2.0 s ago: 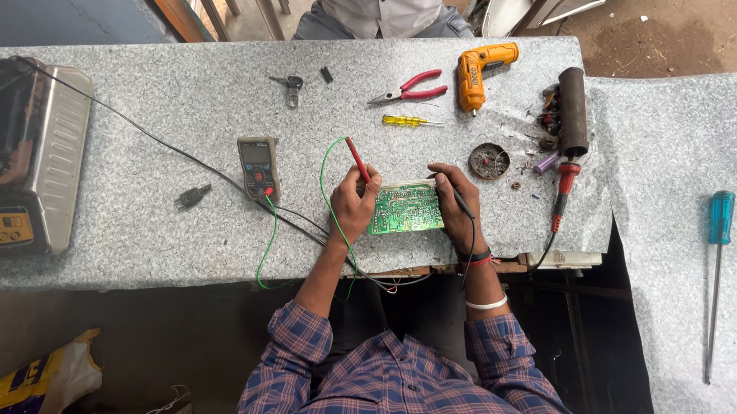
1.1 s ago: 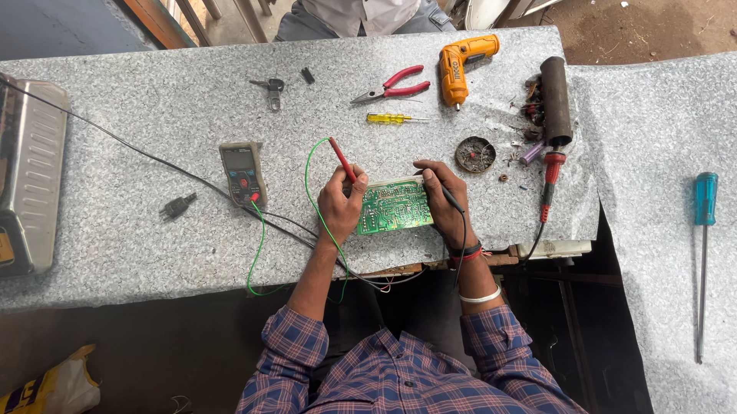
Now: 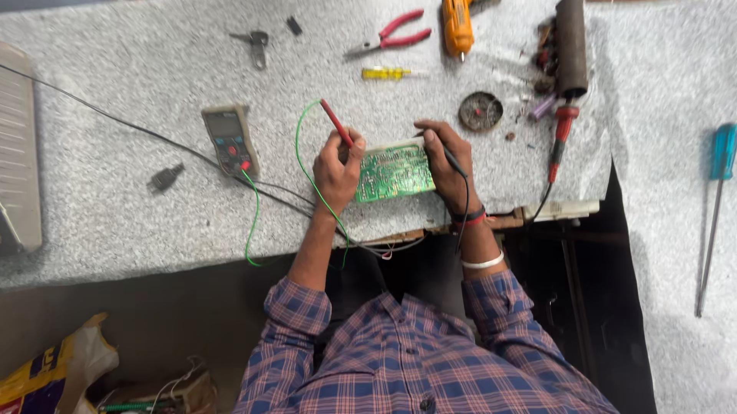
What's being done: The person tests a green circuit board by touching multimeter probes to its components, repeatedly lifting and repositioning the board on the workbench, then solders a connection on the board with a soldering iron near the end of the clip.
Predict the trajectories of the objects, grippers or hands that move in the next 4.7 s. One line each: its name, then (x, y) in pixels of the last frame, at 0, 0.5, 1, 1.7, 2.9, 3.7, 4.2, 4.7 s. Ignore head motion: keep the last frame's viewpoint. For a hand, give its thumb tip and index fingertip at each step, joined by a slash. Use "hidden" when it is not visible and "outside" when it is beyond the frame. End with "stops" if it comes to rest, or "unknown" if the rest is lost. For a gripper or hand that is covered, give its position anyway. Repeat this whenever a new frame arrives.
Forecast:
green circuit board: (394, 171) (371, 165) (363, 177) (379, 156) (396, 147) (413, 142) (415, 147) (411, 142)
red multimeter probe with green lead: (336, 123) (290, 135) (342, 174) (354, 158) (371, 144) (391, 135) (388, 138) (384, 135)
black multimeter probe: (451, 159) (462, 150) (403, 173) (421, 155) (429, 144) (449, 137) (453, 149) (452, 143)
left hand: (363, 141)/(357, 142) (311, 140)/(311, 124) (336, 172)/(335, 149) (358, 152)/(351, 135) (403, 153)/(375, 120) (416, 135)/(397, 117) (413, 139)/(395, 123) (421, 144)/(392, 126)
right hand: (427, 133)/(418, 126) (452, 126)/(469, 100) (375, 158)/(392, 131) (403, 141)/(422, 109) (402, 143)/(417, 103) (422, 144)/(440, 97) (424, 149)/(441, 104) (419, 151)/(440, 100)

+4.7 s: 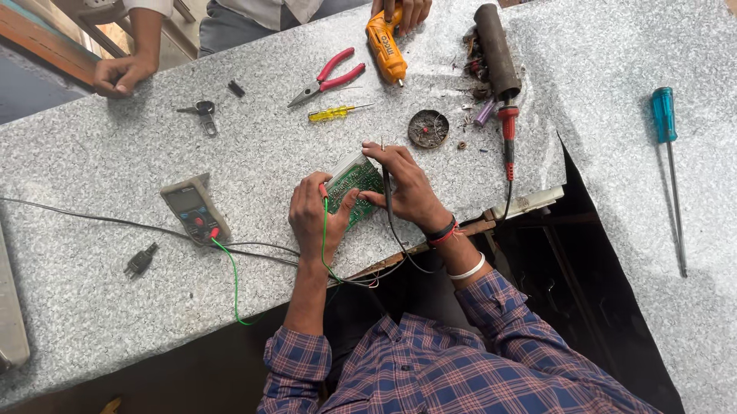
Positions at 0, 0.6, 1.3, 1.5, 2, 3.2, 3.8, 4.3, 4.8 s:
green circuit board: (354, 187) (348, 195) (346, 195) (353, 193) (339, 197) (349, 199) (338, 203) (353, 197) (346, 200)
red multimeter probe with green lead: (324, 190) (321, 193) (317, 195) (323, 192) (311, 197) (318, 199) (308, 204) (319, 194) (313, 197)
black multimeter probe: (387, 184) (377, 212) (379, 193) (386, 193) (374, 198) (384, 199) (373, 201) (538, 172) (407, 135)
left hand: (360, 190)/(330, 179) (357, 197)/(325, 183) (351, 196)/(321, 183) (354, 190)/(327, 180) (359, 208)/(317, 188) (362, 208)/(323, 187) (354, 215)/(313, 194) (335, 188)/(322, 183) (328, 193)/(315, 188)
right hand: (360, 197)/(365, 149) (364, 200)/(359, 194) (357, 195)/(365, 176) (366, 189)/(372, 171) (350, 208)/(356, 178) (358, 211)/(365, 176) (346, 215)/(353, 179) (557, 152)/(584, 124) (388, 114)/(408, 82)

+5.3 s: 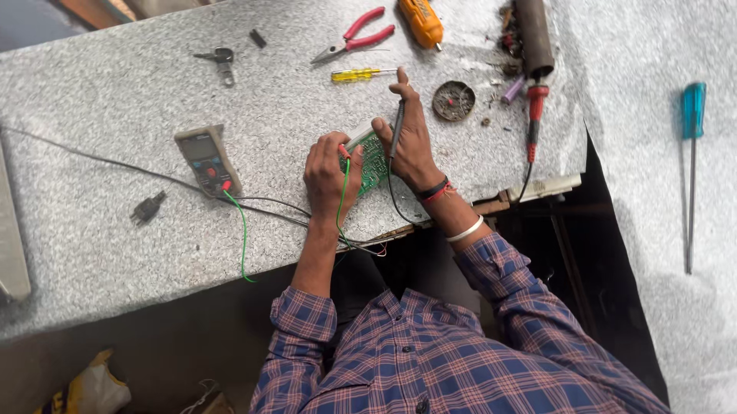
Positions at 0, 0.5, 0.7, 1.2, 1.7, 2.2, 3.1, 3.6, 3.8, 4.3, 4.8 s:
green circuit board: (368, 161) (373, 156) (376, 157) (369, 160) (369, 159) (367, 161) (343, 168) (346, 163) (346, 168) (353, 166) (353, 166)
red multimeter probe with green lead: (344, 151) (343, 151) (344, 152) (346, 151) (346, 152) (345, 152) (158, 221) (194, 191) stops
black multimeter probe: (397, 128) (415, 123) (410, 134) (393, 148) (393, 145) (393, 147) (364, 159) (372, 149) (371, 148) (416, 133) hidden
left hand: (360, 147)/(345, 140) (364, 146)/(349, 136) (363, 145)/(346, 134) (356, 148)/(339, 136) (357, 146)/(340, 134) (351, 149)/(337, 140) (118, 246)/(93, 225) (73, 188)/(29, 177) (199, 157)/(179, 136) (387, 100)/(373, 76) (187, 198)/(152, 178)
right hand: (375, 120)/(394, 85) (396, 110)/(423, 71) (389, 116)/(399, 87) (365, 128)/(370, 111) (365, 126)/(371, 110) (365, 128)/(370, 113) (314, 146)/(319, 135) (336, 135)/(335, 111) (350, 136)/(349, 105) (438, 107)/(440, 72) (275, 173)/(256, 136)

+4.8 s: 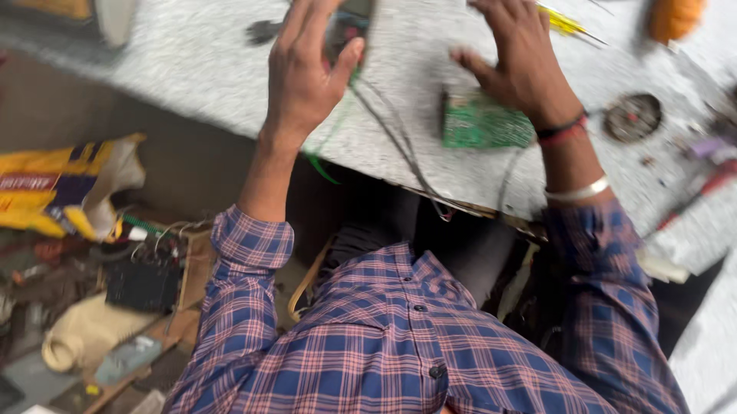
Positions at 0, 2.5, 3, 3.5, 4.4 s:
green circuit board: (486, 118) outside (511, 2) (526, 25) outside
left hand: (361, 47)/(347, 0) outside outside outside outside
right hand: (445, 79)/(457, 24) outside outside unknown

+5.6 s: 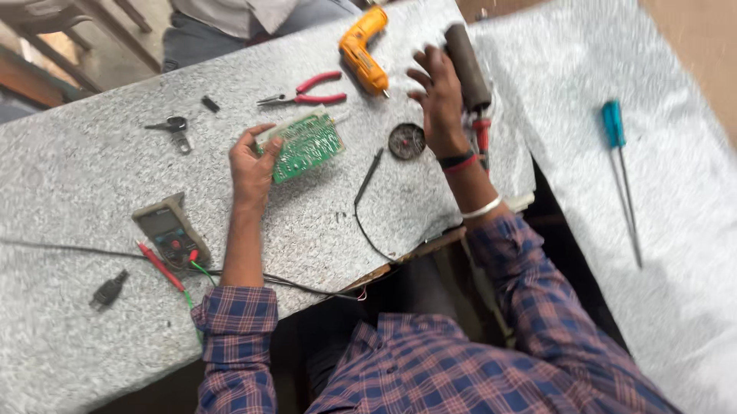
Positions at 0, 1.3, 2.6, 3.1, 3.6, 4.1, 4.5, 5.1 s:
green circuit board: (302, 145) (303, 203) (319, 188) (322, 182) (300, 182) (295, 182) (323, 173) (324, 169)
left hand: (281, 139)/(276, 126) (298, 176)/(284, 181) (313, 157)/(303, 163) (315, 152)/(305, 159) (293, 153)/(282, 159) (289, 155)/(278, 160) (313, 149)/(305, 153) (307, 147)/(299, 153)
right hand: (440, 46)/(426, 34) (301, 187)/(303, 172) (319, 171)/(320, 158) (321, 166)/(322, 154) (297, 163)/(296, 149) (295, 166)/(294, 152) (321, 149)/(322, 141) (497, 42)/(481, 15)

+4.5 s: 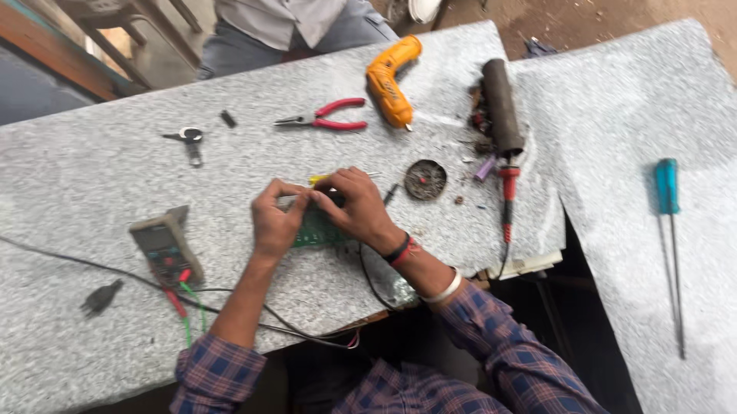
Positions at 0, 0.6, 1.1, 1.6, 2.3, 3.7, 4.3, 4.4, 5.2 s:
green circuit board: (317, 221) (320, 213) (290, 221) (293, 223) (300, 231) (301, 244) (291, 230) (280, 224) (257, 221)
black multimeter probe: (390, 193) (390, 193) (390, 193) (390, 193) (390, 193) (390, 193) (390, 193) (390, 193) (366, 220)
left hand: (310, 192)/(301, 194) (304, 189)/(296, 193) (275, 196)/(265, 201) (281, 199)/(273, 204) (286, 206)/(275, 211) (285, 216)/(275, 222) (268, 206)/(262, 214) (254, 201)/(251, 211) (223, 198)/(226, 210)
right hand: (316, 197)/(318, 187) (527, 107)/(512, 73) (275, 142)/(283, 168) (289, 159)/(296, 182) (290, 167)/(297, 189) (368, 283)/(355, 267) (350, 259)/(339, 229) (347, 258)/(336, 232) (341, 247)/(334, 242)

